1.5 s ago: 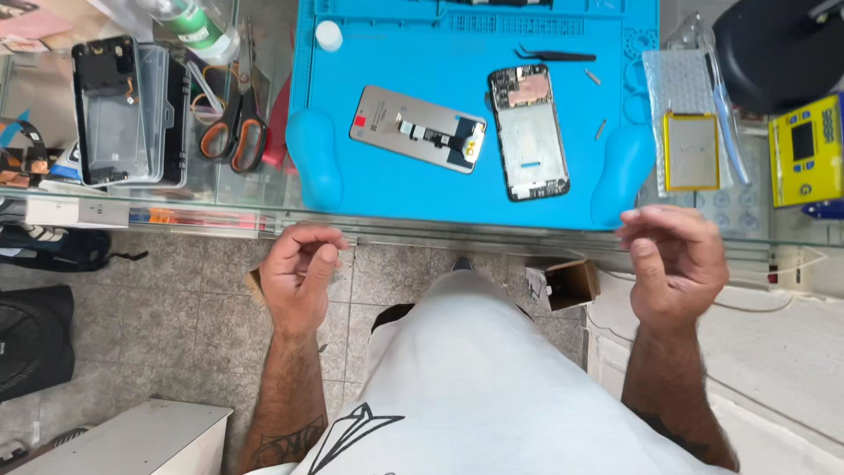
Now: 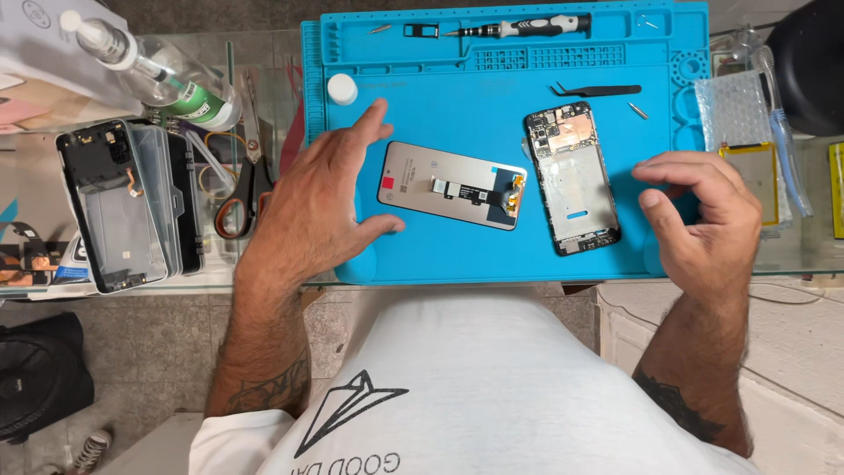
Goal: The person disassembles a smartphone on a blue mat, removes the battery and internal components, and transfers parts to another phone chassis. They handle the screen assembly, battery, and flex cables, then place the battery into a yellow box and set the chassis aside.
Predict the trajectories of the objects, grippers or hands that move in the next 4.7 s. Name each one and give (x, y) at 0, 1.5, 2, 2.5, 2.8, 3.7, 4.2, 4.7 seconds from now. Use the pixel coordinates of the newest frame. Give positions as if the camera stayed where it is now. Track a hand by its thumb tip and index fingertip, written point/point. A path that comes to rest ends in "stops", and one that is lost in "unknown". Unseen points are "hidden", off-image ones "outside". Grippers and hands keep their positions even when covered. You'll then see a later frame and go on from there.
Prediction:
left hand: (400, 229)/(377, 105) (365, 155)/(367, 182) (378, 147)/(374, 151) (238, 108)/(239, 102) (235, 111)/(245, 89) (217, 172)/(171, 122) unknown
right hand: (645, 185)/(642, 175) (659, 188)/(650, 176) (661, 189)/(653, 178) (663, 189)/(653, 178) (661, 187)/(651, 177) (667, 187)/(655, 177) (654, 184)/(646, 175) (646, 186)/(643, 181)

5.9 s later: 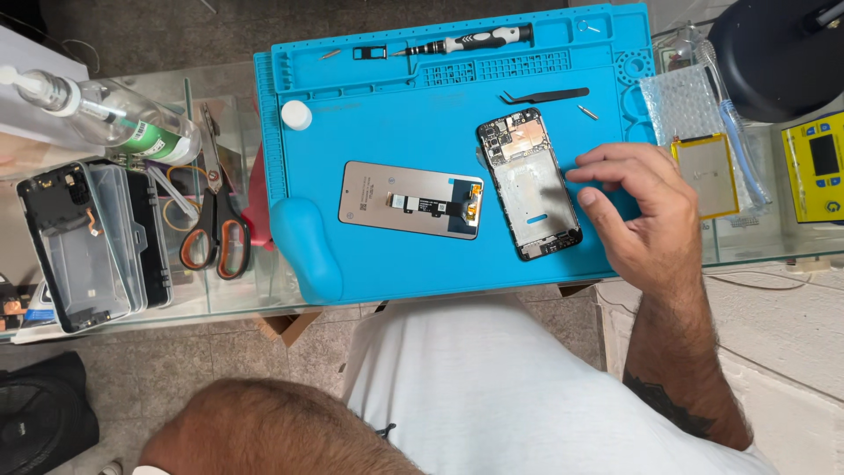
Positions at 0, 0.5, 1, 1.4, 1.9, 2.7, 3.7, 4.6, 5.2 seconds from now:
right hand: (581, 188)/(573, 176) (533, 220)/(554, 202) (591, 204)/(587, 195) (587, 197)/(581, 195) (478, 167)/(470, 169) (470, 162)/(452, 173) (472, 164)/(455, 174) (470, 165)/(455, 175) (461, 164)/(453, 168)

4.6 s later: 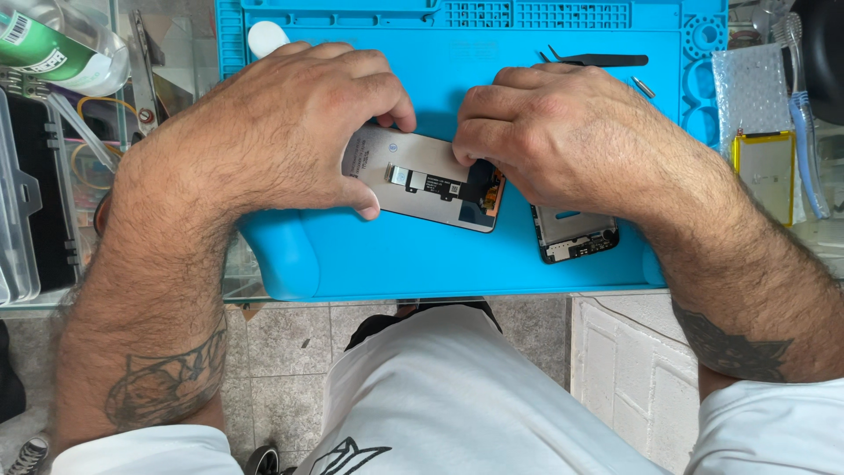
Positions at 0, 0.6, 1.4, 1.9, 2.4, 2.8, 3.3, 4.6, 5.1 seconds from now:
left hand: (367, 221)/(399, 129) (366, 220)/(399, 129) (367, 222)/(398, 131) (373, 202)/(401, 137) (418, 155)/(426, 175) (437, 158)/(457, 131) (459, 152)/(450, 147) (501, 169)/(484, 187) (507, 201)/(502, 205)
right hand: (492, 140)/(472, 151) (481, 138)/(470, 142) (475, 155)/(466, 148) (477, 139)/(460, 138) (453, 190)/(436, 158) (516, 199)/(501, 214) (563, 215)/(560, 245) (578, 223)/(549, 231) (555, 216)/(557, 206)

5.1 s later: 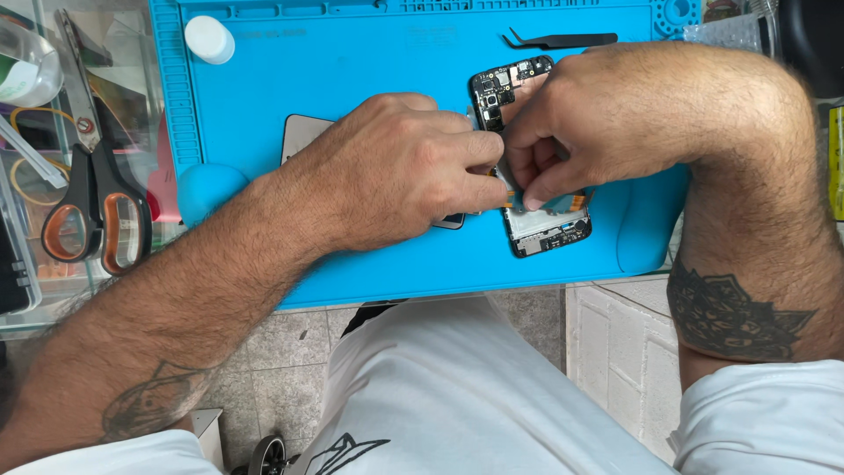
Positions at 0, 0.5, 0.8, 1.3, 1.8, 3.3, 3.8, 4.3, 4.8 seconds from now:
phone chassis with circuit board: (530, 156) (530, 156) (530, 156) (538, 163) (563, 162) stops
left hand: (477, 195)/(473, 200) (471, 180)/(475, 193) (469, 184)/(469, 187) (474, 188)/(465, 186) (467, 180)/(452, 190) (468, 207)/(484, 198) (466, 203)/(478, 190) (469, 190)/(473, 192) (491, 196)/(476, 193)
right hand: (528, 208)/(531, 197) (528, 196)/(531, 185) (543, 188)/(529, 193) (528, 178)/(501, 179) (543, 182)/(525, 184) (508, 193)/(540, 190) (499, 197)/(548, 185) (506, 193)/(541, 183) (509, 190)/(531, 193)

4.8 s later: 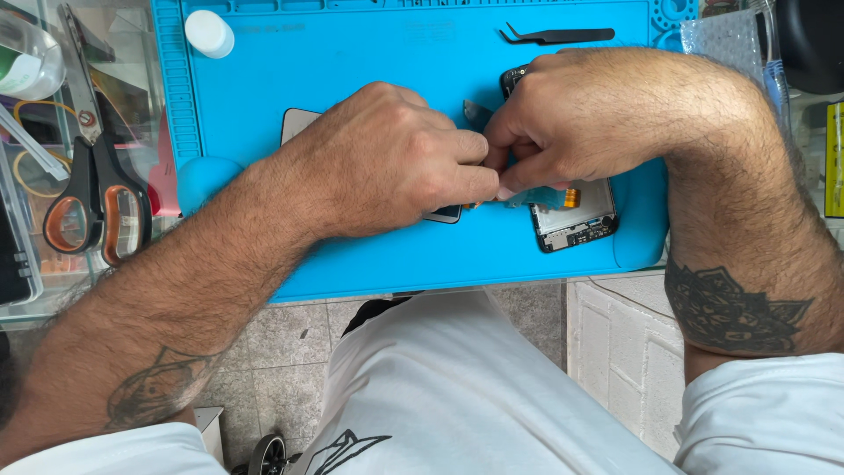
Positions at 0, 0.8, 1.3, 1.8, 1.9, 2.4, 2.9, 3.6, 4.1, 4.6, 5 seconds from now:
thin blue backing strip: hidden hidden hidden (473, 225) (476, 234) (474, 413) hidden hidden hidden hidden hidden
left hand: (489, 190)/(474, 187) (477, 177)/(467, 187) (467, 196)/(459, 187) (450, 203)/(453, 205) (447, 211)/(464, 220) (441, 420)/(406, 367) (405, 136)/(423, 127) (423, 129)/(412, 146) (432, 133)/(436, 144) (426, 127)/(431, 146) (419, 124)/(440, 143)
right hand: (507, 185)/(529, 188) (507, 184)/(538, 181) (506, 187)/(536, 183) (507, 192)/(511, 195) (507, 193)/(505, 198) (505, 199)/(515, 195) stops

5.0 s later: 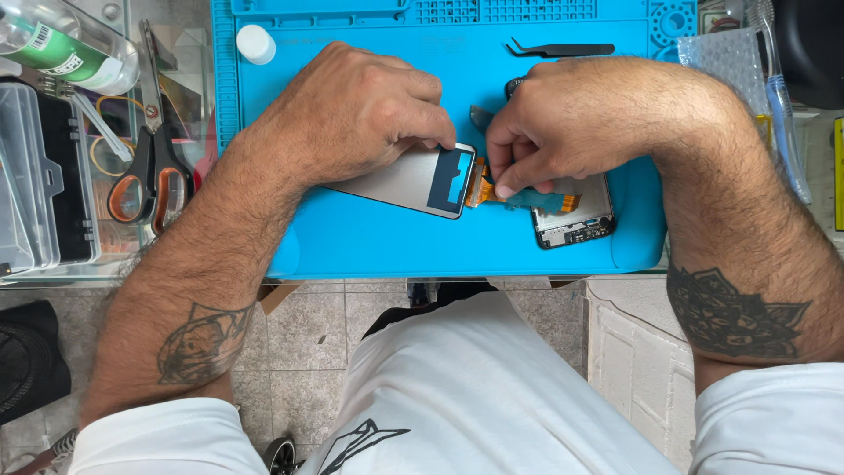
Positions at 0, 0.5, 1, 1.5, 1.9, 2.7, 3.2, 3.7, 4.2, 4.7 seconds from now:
wide blue backing film: (456, 185) (456, 185) (456, 185) (456, 185) (456, 185) (460, 184) (457, 193) (466, 211) (477, 235) (358, 358)
left hand: (430, 124)/(449, 142) (425, 125)/(442, 140) (427, 126)/(428, 142) (431, 128)/(433, 140) (432, 132)/(438, 143) (438, 145)/(449, 148) (457, 152)/(450, 157) (465, 177)/(452, 168) (451, 234)/(456, 250) (343, 364)/(343, 366)

